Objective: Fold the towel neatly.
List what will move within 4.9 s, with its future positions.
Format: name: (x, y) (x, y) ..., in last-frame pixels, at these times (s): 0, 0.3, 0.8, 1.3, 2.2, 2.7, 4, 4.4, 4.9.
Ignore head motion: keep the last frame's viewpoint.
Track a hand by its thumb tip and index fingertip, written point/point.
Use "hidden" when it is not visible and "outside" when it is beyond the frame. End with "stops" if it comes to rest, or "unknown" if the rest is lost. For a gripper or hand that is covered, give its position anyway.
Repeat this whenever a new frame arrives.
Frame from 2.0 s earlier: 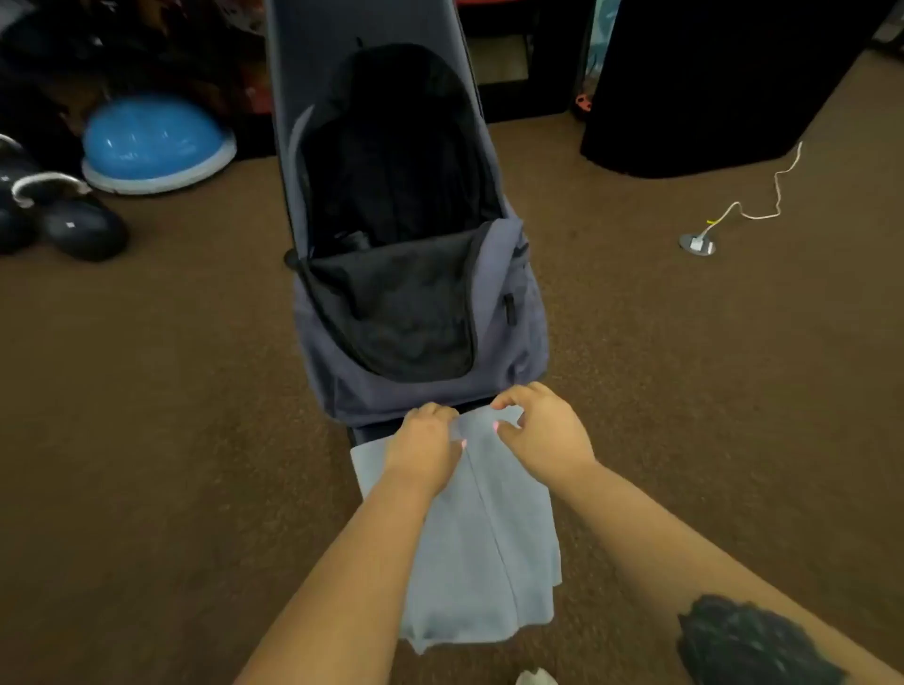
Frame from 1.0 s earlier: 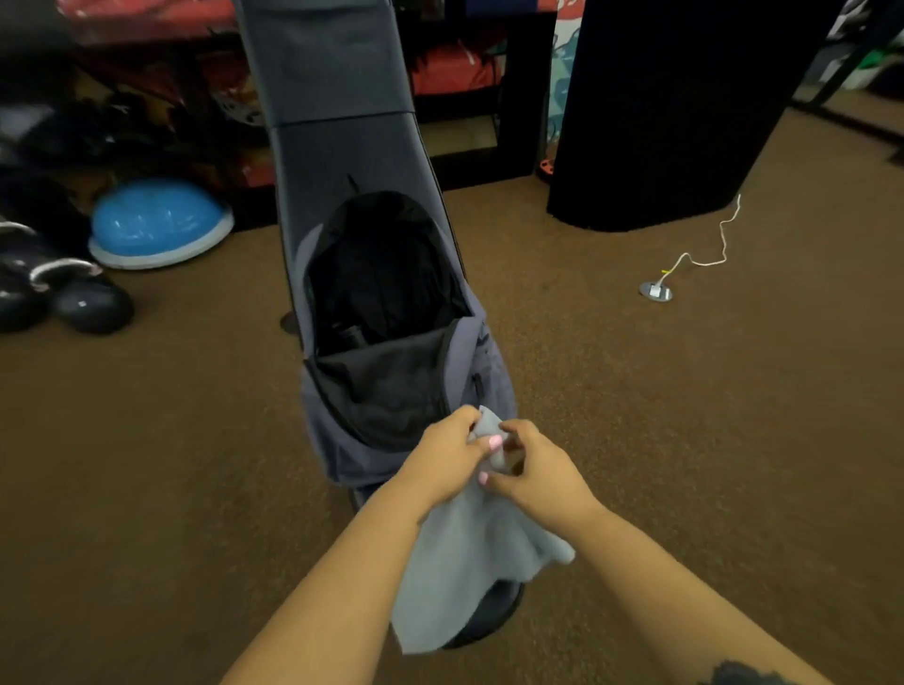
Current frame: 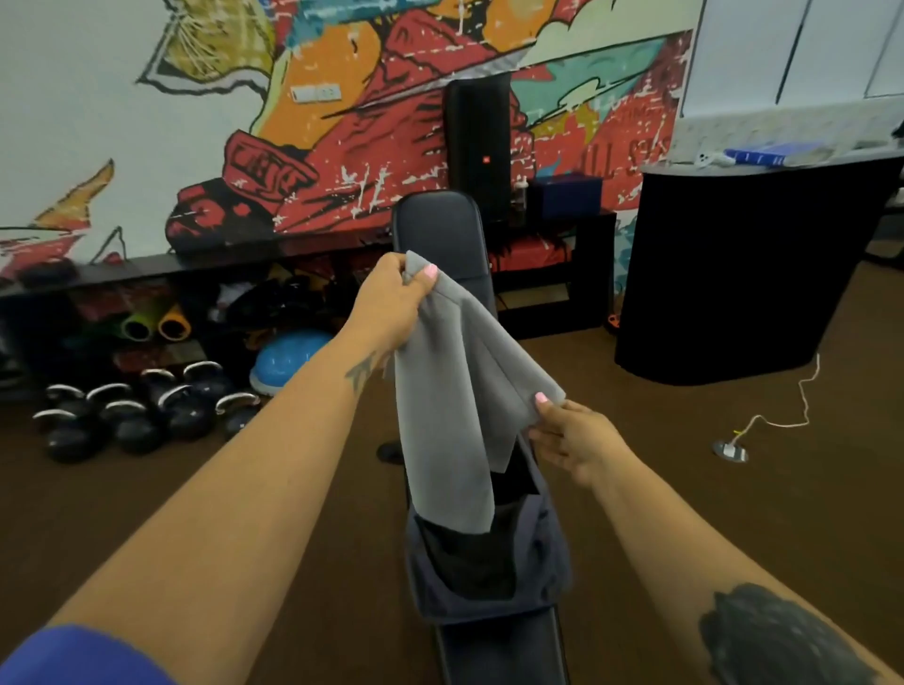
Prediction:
light grey towel: (463, 388) (446, 389) (451, 396) (461, 376) (467, 400) (478, 346) (523, 351) (508, 349) (471, 377)
left hand: (428, 260)/(424, 265) (387, 264)/(382, 270) (357, 287)/(344, 294) (384, 311)/(372, 296) (478, 276)/(442, 271) (461, 340)/(449, 328) (433, 312)/(471, 356) (404, 324)/(428, 322) (372, 334)/(382, 331)
right hand: (532, 402)/(532, 408) (535, 362)/(540, 374) (540, 331)/(547, 330) (539, 311)/(538, 301) (446, 308)/(457, 306) (467, 223)/(459, 228) (573, 209)/(562, 224) (584, 232)/(570, 266) (545, 333)/(552, 329)

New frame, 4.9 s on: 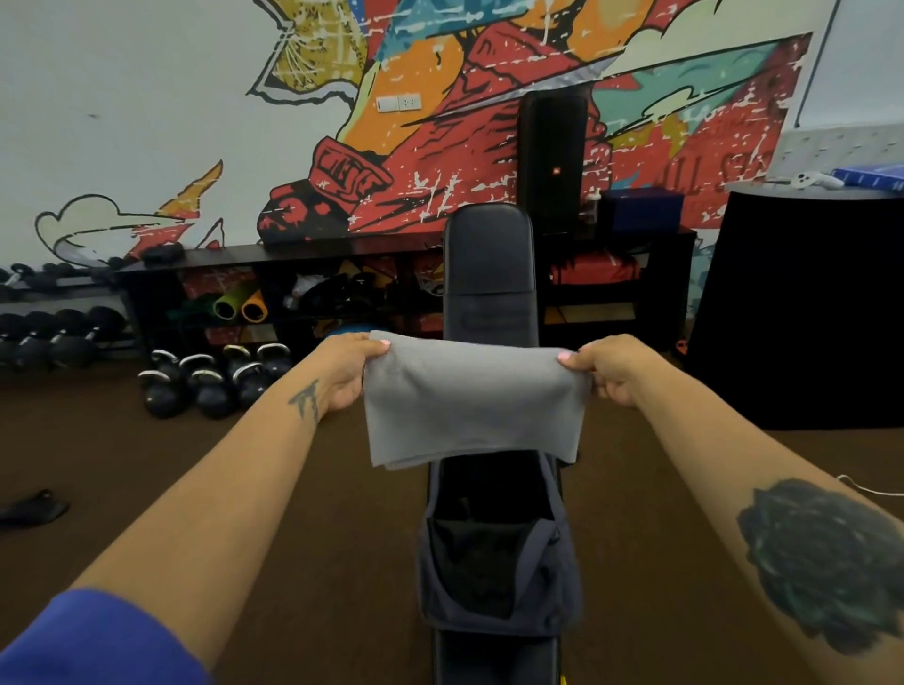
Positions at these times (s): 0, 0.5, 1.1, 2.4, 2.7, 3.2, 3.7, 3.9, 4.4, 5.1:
light grey towel: (476, 398) (480, 370) (485, 371) (480, 393) (482, 401) (495, 355) (495, 388) (492, 391) (496, 391) (485, 384)
left hand: (386, 346)/(397, 344) (410, 357)/(405, 341) (406, 401)/(389, 411) (468, 339)/(482, 345) (466, 348)/(478, 349) (458, 356)/(473, 339) (455, 353)/(465, 331) (449, 362)/(469, 339) (444, 354)/(459, 332) (457, 341)/(464, 349)
right hand: (555, 364)/(568, 359) (553, 339)/(556, 321) (524, 296)/(521, 292) (528, 336)/(504, 400) (503, 363)/(492, 364) (517, 335)/(506, 327) (542, 368)/(537, 364) (546, 371)/(533, 372) (560, 373)/(538, 384) (549, 368)/(524, 380)

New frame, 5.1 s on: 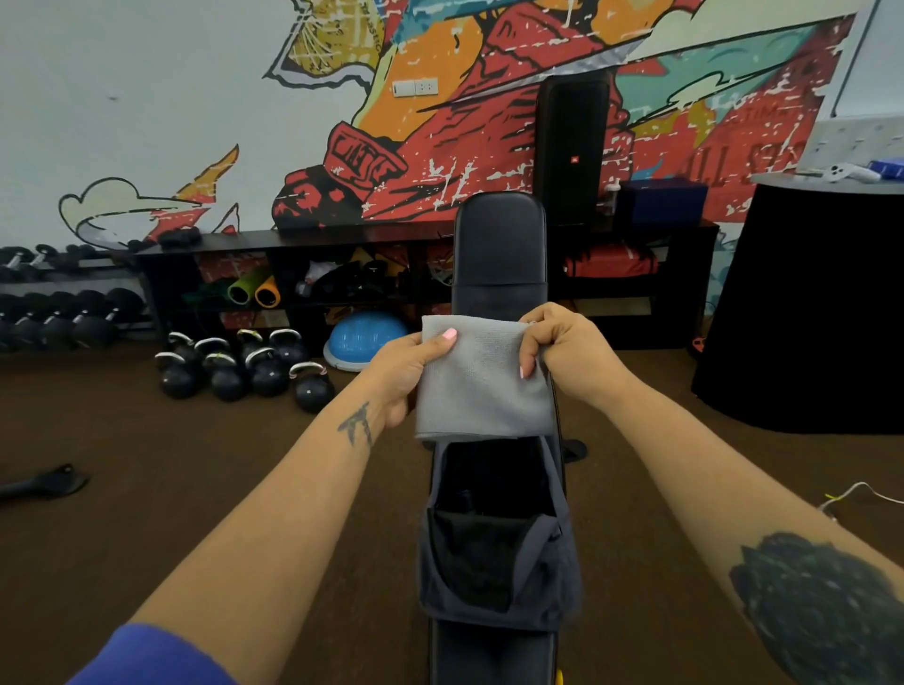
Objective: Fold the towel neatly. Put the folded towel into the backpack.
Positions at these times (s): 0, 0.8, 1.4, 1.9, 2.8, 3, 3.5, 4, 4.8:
light grey towel: (484, 379) (473, 373) (486, 364) (495, 390) (500, 381) (497, 400) (499, 438) (494, 450) (495, 460)
left hand: (457, 333)/(464, 341) (449, 331)/(457, 323) (447, 323)/(457, 324) (441, 355)/(442, 361) (462, 379)/(467, 391) (460, 403)/(467, 413) (481, 486)/(483, 472) (483, 523)/(489, 497) (478, 524)/(486, 518)
right hand: (551, 364)/(525, 376) (513, 325)/(508, 320) (516, 328)/(506, 330) (535, 343)/(506, 366) (504, 388)/(509, 376) (500, 406)/(502, 393) (504, 444)/(505, 436) (505, 454)/(500, 446) (512, 453)/(503, 452)

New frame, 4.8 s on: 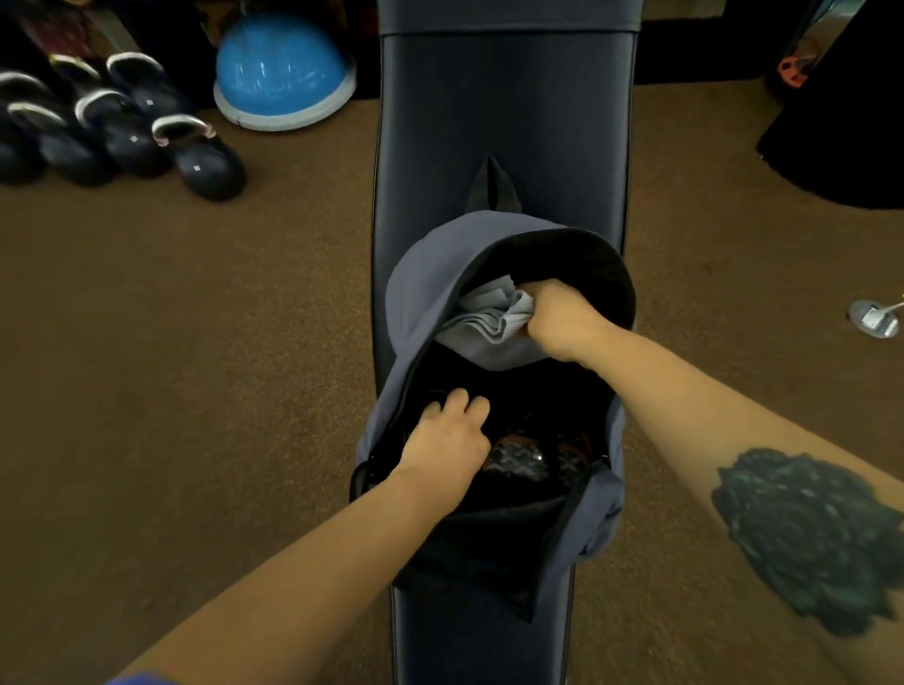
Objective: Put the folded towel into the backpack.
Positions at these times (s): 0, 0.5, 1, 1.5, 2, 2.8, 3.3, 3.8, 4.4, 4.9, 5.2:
light grey towel: (490, 325) (479, 352) (471, 357) (467, 389) (462, 418) hidden hidden hidden hidden hidden hidden
blue-grey backpack: (494, 417) (497, 419) (501, 418) (504, 426) (503, 426) (500, 390) (492, 386) stops
patterned pouch with brown trim: (534, 459) (534, 459) (534, 459) (534, 459) (534, 459) (534, 459) (515, 430) (514, 438) (504, 447) stops
black bottle with white logo: hidden hidden hidden hidden hidden (424, 421) (429, 428) (434, 435) (454, 427) (459, 420) (460, 422)
left hand: (456, 449)/(471, 429) (469, 472)/(472, 459) (486, 466)/(469, 464) (497, 465)/(480, 464) (498, 468)/(481, 465) (479, 351)/(471, 342) (445, 411)/(414, 348) (434, 414)/(412, 350) (474, 407)/(476, 379) (477, 385)/(470, 371) (476, 384)/(456, 353)
right hand: (527, 314)/(506, 306) (494, 327)/(493, 321) (482, 320)/(474, 307) (475, 408)/(477, 391) (496, 403)/(490, 390) (545, 353)/(546, 347) (539, 434)/(536, 413) (538, 455)/(534, 406) (525, 472)/(510, 401) (517, 476)/(510, 406) (530, 476)/(520, 410)

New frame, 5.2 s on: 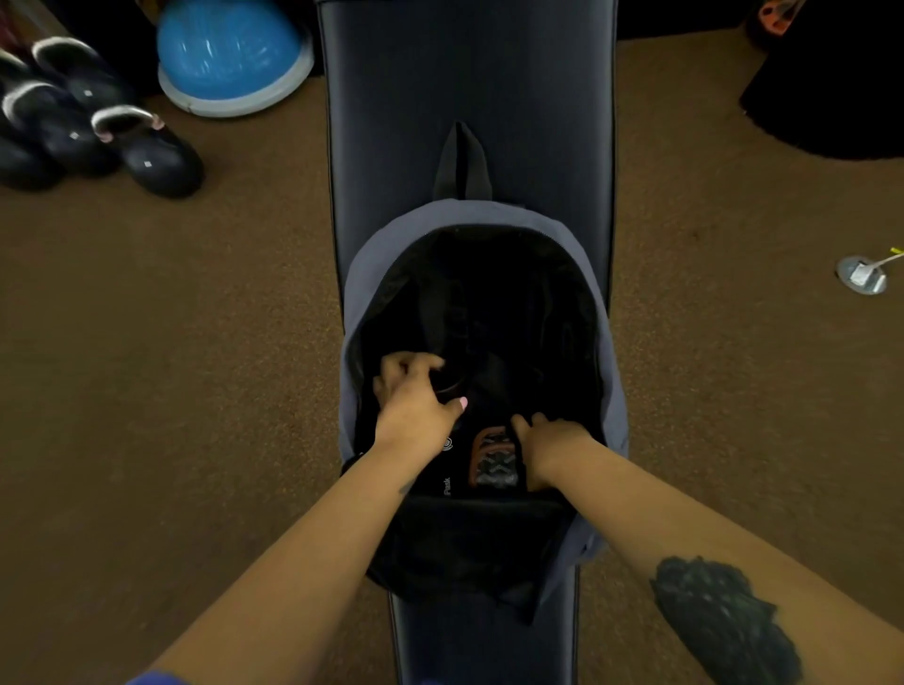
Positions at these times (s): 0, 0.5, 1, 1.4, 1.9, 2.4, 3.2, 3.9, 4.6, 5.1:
patterned pouch with brown trim: (500, 460) (522, 460) (521, 457) (497, 458) (504, 402) (522, 370) (518, 379) (507, 383) (513, 391) (524, 405)
left hand: (463, 393)/(439, 360) (469, 389)/(403, 363) (463, 385)/(394, 364) (462, 393)/(395, 365) (465, 388)/(403, 352) (463, 385)/(406, 362) (469, 400)/(412, 357) stops
right hand: (527, 484)/(512, 411) (527, 424)/(546, 427) (522, 437)/(557, 430) (518, 473)/(517, 419) (490, 452)/(541, 372) (484, 390)/(569, 363) (501, 396)/(561, 352) (515, 384)/(520, 323) (519, 374)/(513, 346) (564, 391)/(564, 383)

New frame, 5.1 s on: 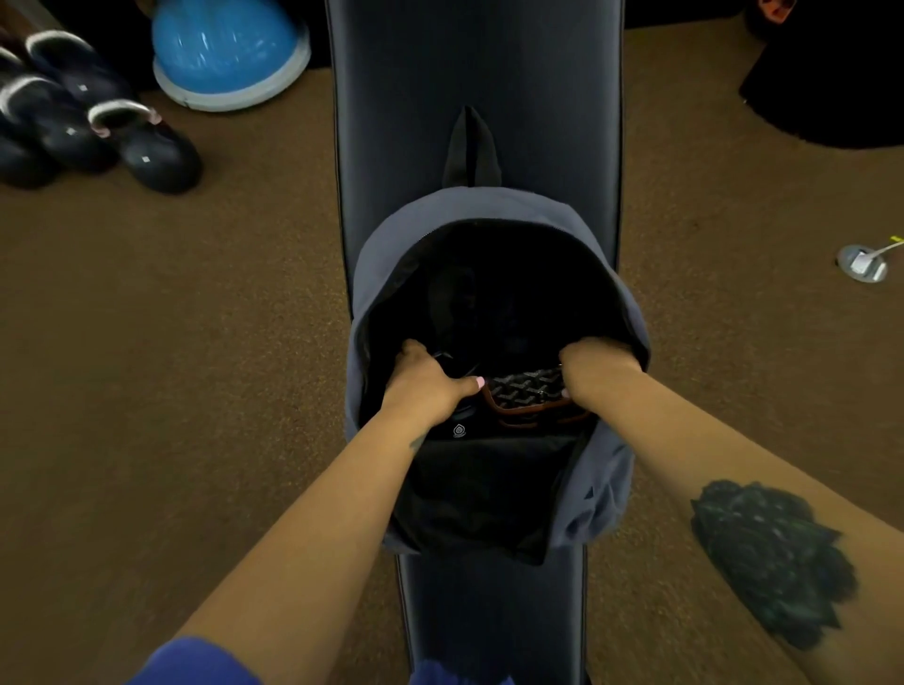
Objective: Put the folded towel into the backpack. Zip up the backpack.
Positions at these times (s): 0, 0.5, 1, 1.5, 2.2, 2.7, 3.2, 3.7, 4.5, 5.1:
blue-grey backpack: (492, 381) (492, 381) (492, 381) (492, 381) (483, 395) (471, 387) stops
patterned pouch with brown trim: (531, 394) (519, 392) (512, 390) (510, 390) (535, 387) stops
black bottle with white logo: (459, 422) (459, 423) (457, 425) (432, 388) stops
left hand: (482, 379)/(420, 342) (482, 377)/(421, 344) (474, 399)/(417, 341) (402, 386)/(405, 364) (357, 464)/(372, 453) (359, 449)/(354, 442) (359, 446)/(358, 432) (379, 460)/(382, 480) (373, 438)/(383, 460) (365, 443)/(373, 456)
right hand: (572, 379)/(570, 371) (561, 377)/(569, 362) (547, 380)/(556, 328) (526, 386)/(545, 366) (385, 437)/(386, 418) (364, 441)/(382, 395) (384, 424)/(384, 385) (384, 430)/(385, 386) (370, 435)/(382, 384) (387, 428)/(385, 411)

